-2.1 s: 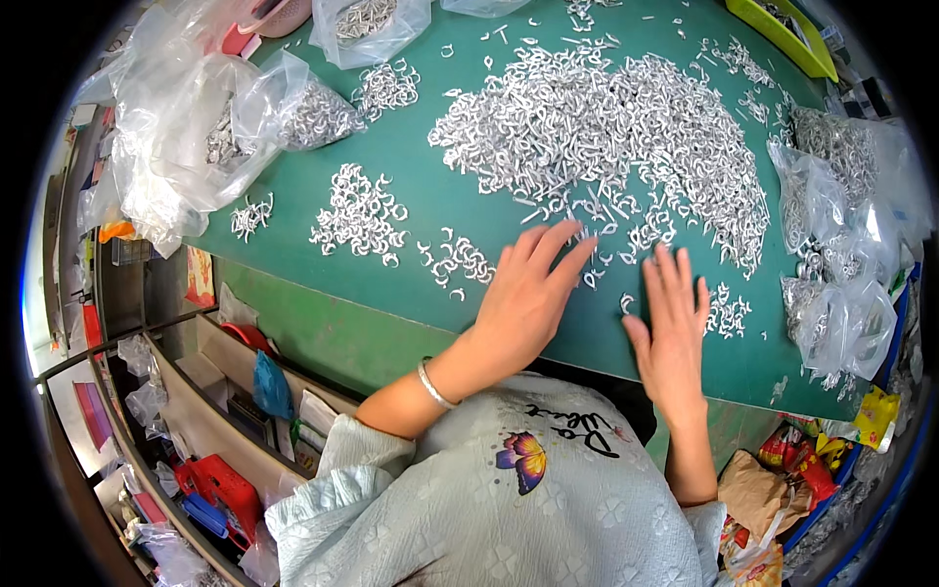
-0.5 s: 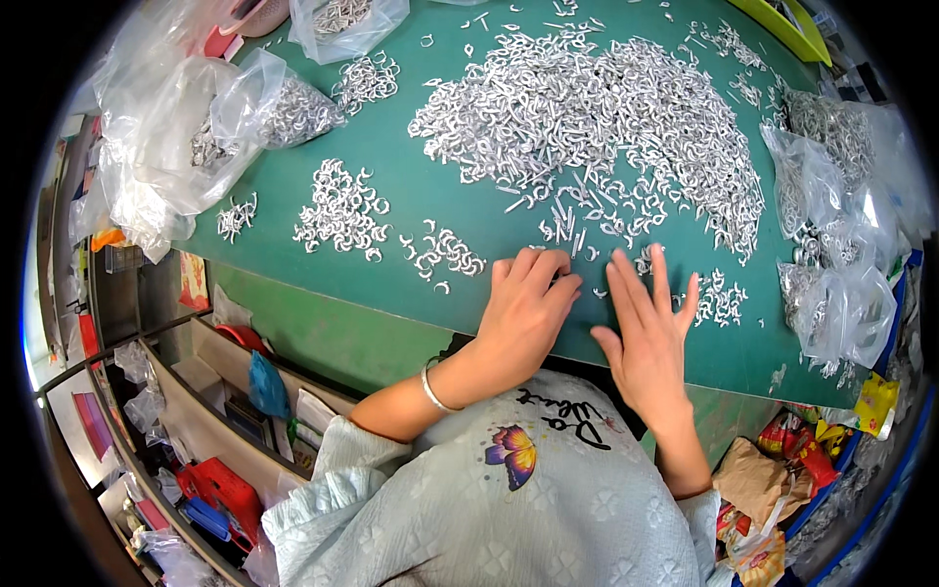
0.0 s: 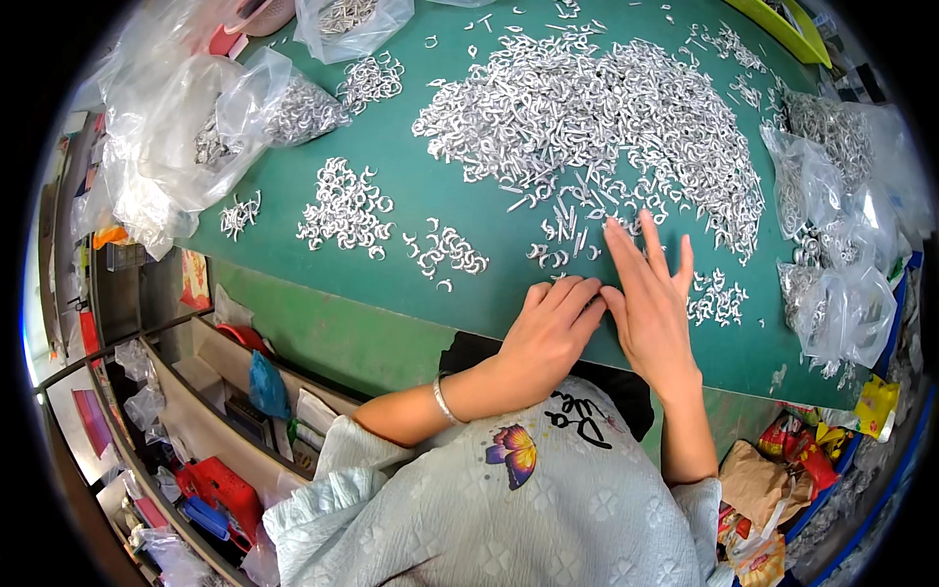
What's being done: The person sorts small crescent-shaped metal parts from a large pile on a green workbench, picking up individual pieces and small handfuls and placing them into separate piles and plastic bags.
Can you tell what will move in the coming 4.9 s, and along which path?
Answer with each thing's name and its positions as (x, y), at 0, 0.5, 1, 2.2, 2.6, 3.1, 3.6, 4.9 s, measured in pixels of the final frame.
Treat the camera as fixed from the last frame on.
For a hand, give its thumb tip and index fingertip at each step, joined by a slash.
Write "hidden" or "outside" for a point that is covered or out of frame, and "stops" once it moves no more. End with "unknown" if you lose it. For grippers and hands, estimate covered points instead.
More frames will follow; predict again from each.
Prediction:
left hand: (584, 327)/(600, 303) (574, 334)/(591, 303) (565, 343)/(579, 323) (537, 286)/(542, 262) (535, 277)/(545, 248) (543, 306)/(552, 290) (550, 324)/(563, 299) (549, 346)/(579, 356)
right hand: (607, 302)/(613, 244) (597, 374)/(599, 326) (585, 320)/(575, 272) (566, 346)/(566, 286) (576, 329)/(572, 273) (603, 322)/(602, 266) (619, 323)/(597, 285) (568, 373)/(561, 330)

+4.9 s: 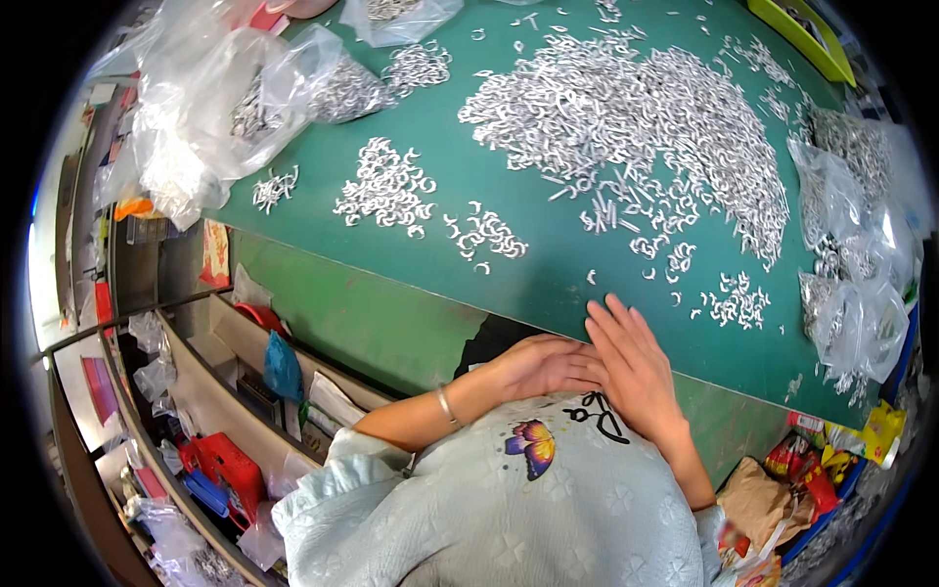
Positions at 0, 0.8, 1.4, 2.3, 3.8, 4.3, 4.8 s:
handful of small curved metal parts: (737, 302) (737, 302) (737, 302) (737, 302) (737, 302) (710, 308) (708, 317)
bunch of diamond-shaped metal parts: hidden (506, 337) (683, 284) hidden hidden hidden hidden
left hand: (575, 339)/(604, 352) (504, 317)/(537, 302) (675, 251)/(698, 257) (862, 228)/(855, 235) (678, 322)/(705, 355) (681, 325)/(706, 357) (675, 329)/(699, 353)
right hand: (593, 367)/(590, 323) (650, 337)/(645, 320) (756, 349)/(758, 333) (754, 318)/(756, 308) (709, 344)/(725, 303) (714, 299)/(719, 289) (701, 278)/(709, 270)

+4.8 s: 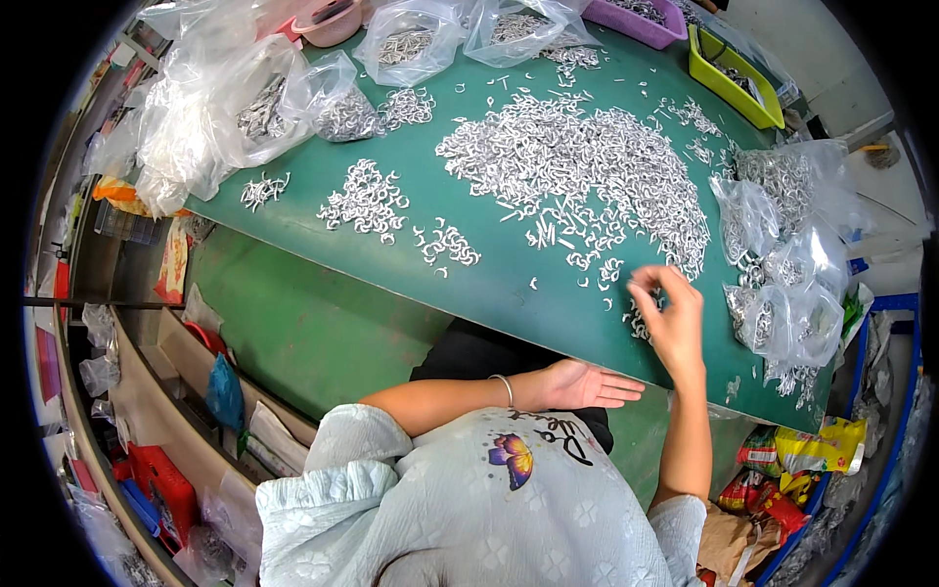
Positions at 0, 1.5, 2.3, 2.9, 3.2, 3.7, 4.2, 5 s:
handful of small curved metal parts: (641, 317) (633, 328) (555, 386) (535, 326) (705, 314) (761, 324) hidden hidden
left hand: (614, 347)/(639, 372) (615, 352)/(641, 379) (574, 361)/(573, 388) (543, 294)/(566, 306) (720, 299)/(725, 314) (774, 307)/(763, 309) (790, 334)/(791, 340) (577, 309)/(597, 290)
right hand: (633, 290)/(640, 281) (639, 317)/(639, 280) (659, 383)/(649, 373) (689, 333)/(686, 324) (674, 340)/(679, 331) (669, 344)/(676, 337) (667, 348)/(678, 330) (626, 326)/(632, 298)

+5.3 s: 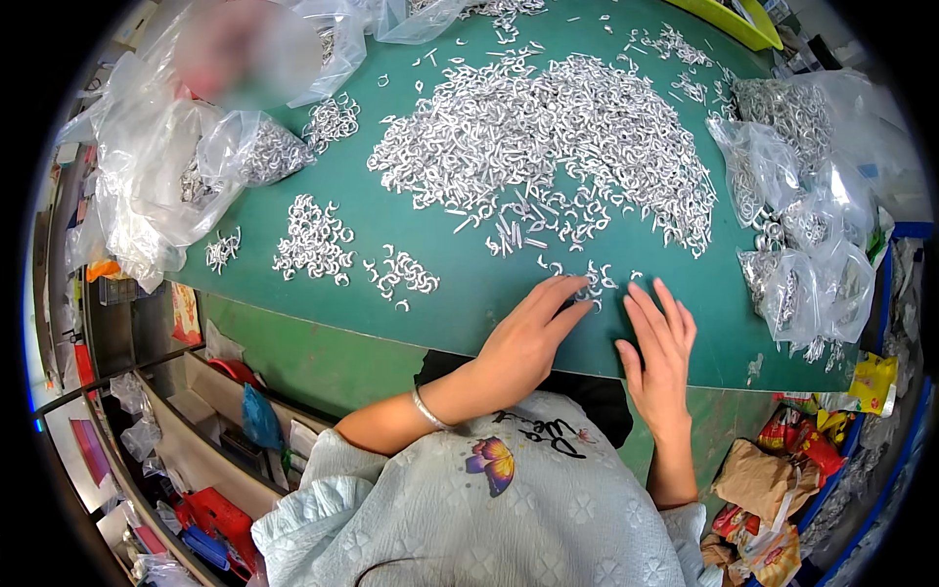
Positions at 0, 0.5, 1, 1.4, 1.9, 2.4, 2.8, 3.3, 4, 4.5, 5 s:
bunch of crescent metal parts: (593, 280) (588, 293) (585, 293) (585, 293) (585, 293) (585, 293) (585, 293) (585, 293) (585, 293) (585, 293) (584, 313)
single small metal part: hidden hidden (585, 340) (558, 354) (522, 372) (484, 390) (445, 342) (543, 272) hidden hidden hidden
left hand: (551, 326)/(584, 297) (554, 313)/(581, 284) (551, 371)/(572, 376) (533, 368)/(550, 360) (523, 364)/(551, 360) (486, 386)/(520, 373) (445, 348)/(475, 306) (546, 280)/(576, 267) (753, 239)/(762, 225) (519, 331)/(550, 306) (537, 347)/(573, 324)
right hand: (616, 341)/(621, 303) (621, 363)/(636, 325) (577, 402)/(586, 343) (565, 375)/(561, 333) (557, 319)/(565, 258) (532, 343)/(532, 289) (541, 340)/(536, 289) (573, 335)/(579, 309) (587, 325)/(601, 299) (589, 338)/(606, 283) (607, 330)/(600, 292)

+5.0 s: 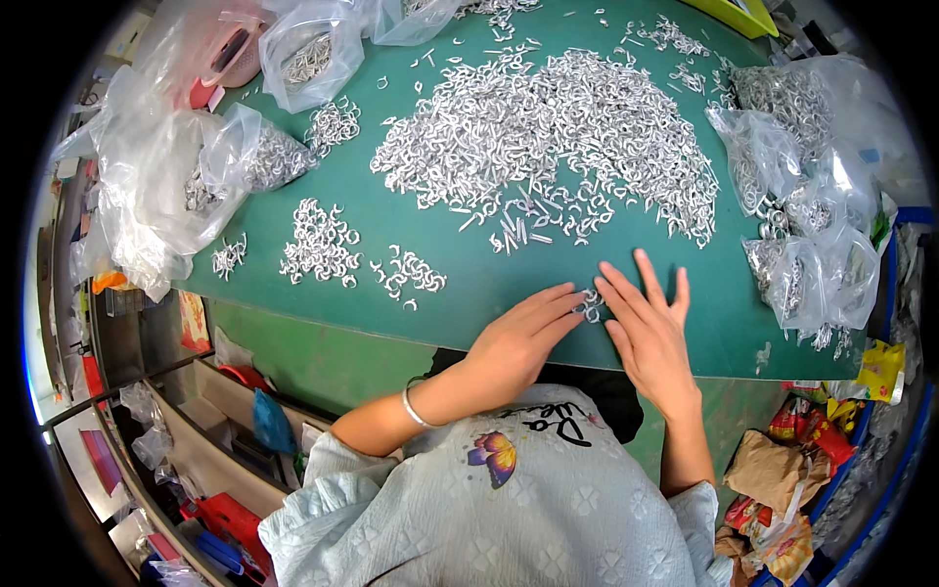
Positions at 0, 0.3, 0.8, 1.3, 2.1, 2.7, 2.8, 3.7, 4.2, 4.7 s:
few tiny curved metal parts: hidden hidden (678, 302) (643, 302) (614, 301) (648, 274) (662, 282) (680, 312) (606, 344) (538, 370)
left hand: (544, 341)/(580, 317) (564, 335)/(594, 313) (563, 321)/(584, 293) (569, 322)/(581, 289) (554, 320)/(561, 291) (550, 319)/(557, 300) (574, 321)/(584, 298) (594, 413)/(609, 414) (611, 353)/(633, 357) (545, 345)/(576, 350)
right hand: (613, 322)/(605, 285) (668, 307)/(670, 273) (675, 319)/(683, 303) (642, 310)/(649, 296) (615, 317)/(620, 305) (649, 281)/(657, 273) (667, 285)/(677, 279) (675, 338)/(683, 298) (594, 423)/(595, 391) (550, 425)/(541, 389)

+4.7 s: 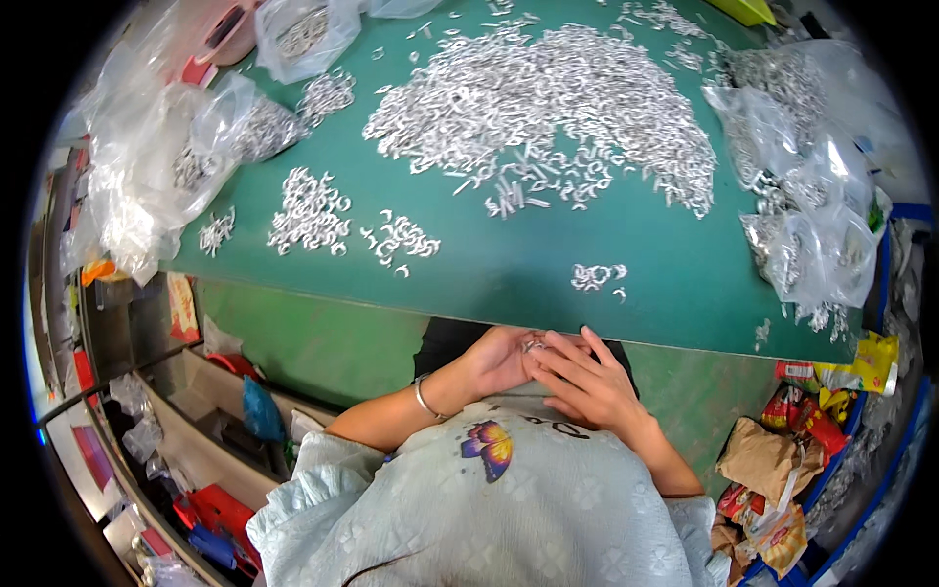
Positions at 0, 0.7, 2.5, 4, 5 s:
bunch of crescent metal parts: (597, 277) (596, 276) (581, 283) (581, 283) (487, 344)
few tiny curved metal parts: (531, 346) (542, 351) (546, 362) hidden hidden
left hand: (538, 321)/(570, 326) (556, 328)/(581, 327) (552, 354)/(572, 343) (607, 298)/(636, 337) (471, 315)/(510, 334)
right hand: (545, 403)/(535, 364) (601, 318)/(606, 285) (623, 326)/(636, 268) (666, 295)/(676, 269) (410, 288)/(380, 226)

